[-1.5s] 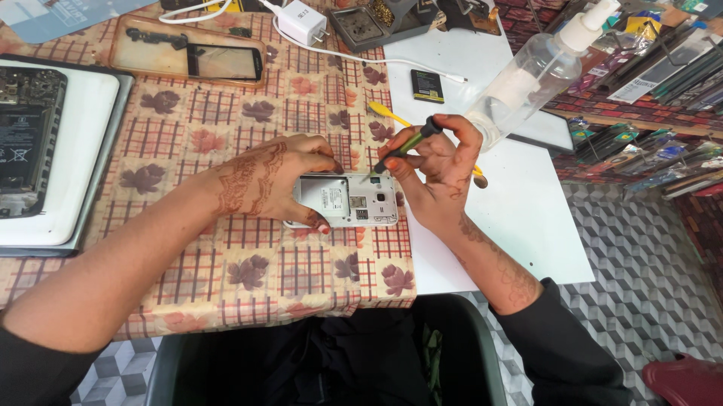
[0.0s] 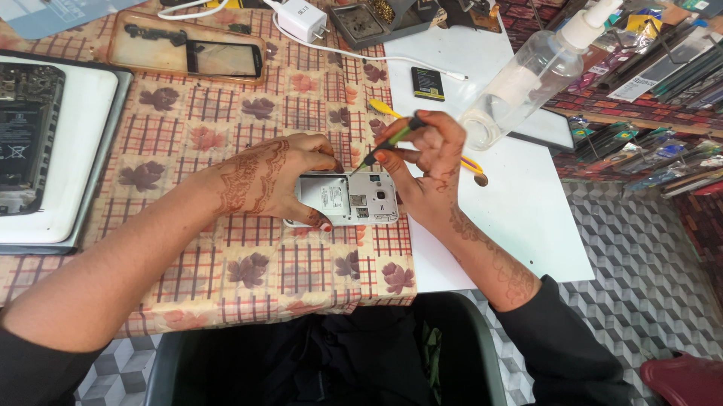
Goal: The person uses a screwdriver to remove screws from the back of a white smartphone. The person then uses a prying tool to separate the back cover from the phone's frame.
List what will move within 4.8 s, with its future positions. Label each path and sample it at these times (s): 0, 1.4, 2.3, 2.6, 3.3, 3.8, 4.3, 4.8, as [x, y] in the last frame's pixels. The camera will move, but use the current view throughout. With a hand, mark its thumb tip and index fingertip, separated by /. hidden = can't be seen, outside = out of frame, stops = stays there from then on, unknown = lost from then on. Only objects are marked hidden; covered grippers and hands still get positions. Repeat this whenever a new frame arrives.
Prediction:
green and black screwdriver: [389, 143] [372, 130] [370, 132] [369, 130] [371, 129] stops
left hand: [321, 232]/[333, 172] [323, 238]/[336, 174] [323, 234]/[340, 177] [321, 229]/[340, 176] [328, 231]/[339, 176] [326, 179]/[335, 163] stops
right hand: [382, 157]/[422, 116] [368, 150]/[392, 95] [373, 156]/[391, 100] [373, 144]/[383, 97] [368, 150]/[386, 93] [377, 150]/[393, 92] [376, 151]/[393, 89] [372, 147]/[403, 89]

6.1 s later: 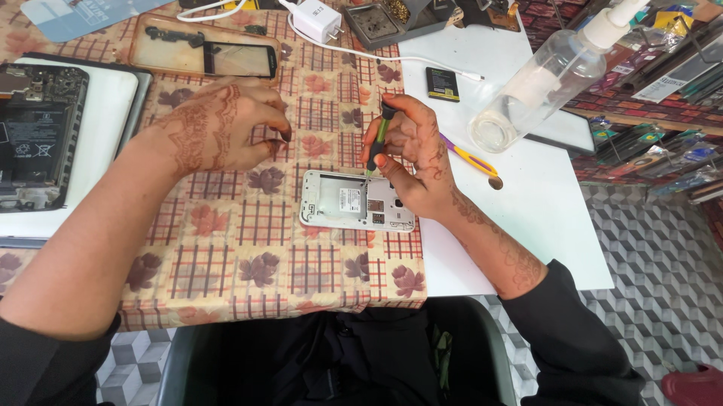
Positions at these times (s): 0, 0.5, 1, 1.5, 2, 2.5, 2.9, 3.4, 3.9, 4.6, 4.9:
green and black screwdriver: [378, 140] [376, 143] [372, 160] [380, 138] [363, 145] [336, 156] [336, 148] [337, 149] [343, 141] [346, 145] [344, 137]
white smartphone: [357, 201] [357, 201] [357, 201] [374, 204] [373, 204] [371, 205] [372, 205] [371, 204] [370, 204] [372, 207] [368, 202]
left hand: [267, 151]/[280, 131] [267, 147]/[276, 136] [295, 170]/[290, 138] [306, 201]/[320, 161] [309, 211]/[326, 169] [307, 213]/[321, 168] [309, 216]/[327, 169] [308, 212]/[323, 165] [309, 214]/[323, 162] [306, 210]/[318, 166] [316, 225]/[324, 158]
right hand: [377, 160]/[390, 98] [377, 163]/[387, 98] [370, 180]/[375, 117] [370, 158]/[414, 97] [354, 164]/[391, 114] [330, 182]/[346, 132] [339, 172]/[354, 118] [329, 174]/[350, 114] [336, 162]/[370, 104] [336, 170]/[365, 105] [341, 162]/[364, 109]

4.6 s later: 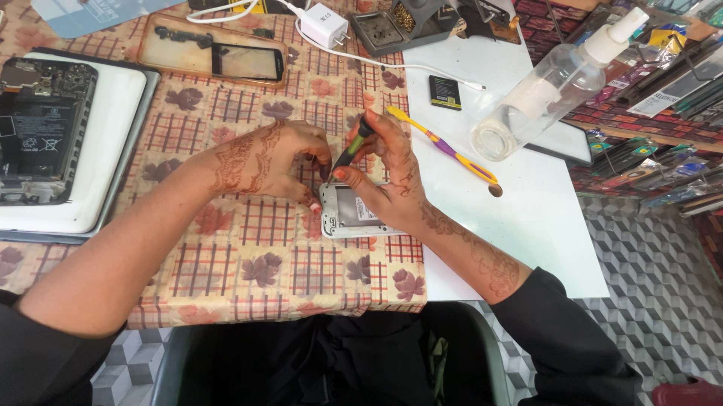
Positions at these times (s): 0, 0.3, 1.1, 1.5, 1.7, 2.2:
green and black screwdriver: [351, 148] [349, 140] [349, 134] [333, 133] stops
white smartphone: [374, 210] [371, 205] [368, 202] [363, 197] stops
left hand: [308, 211]/[321, 168] [318, 226]/[327, 160] [314, 237]/[324, 164] [309, 230]/[319, 164] [304, 229]/[306, 167] [292, 195]/[313, 143]
right hand: [340, 172]/[372, 110] [345, 165]/[370, 113] [345, 155]/[375, 106] [327, 156]/[349, 106] [331, 145]/[347, 104] [333, 151]/[344, 107]

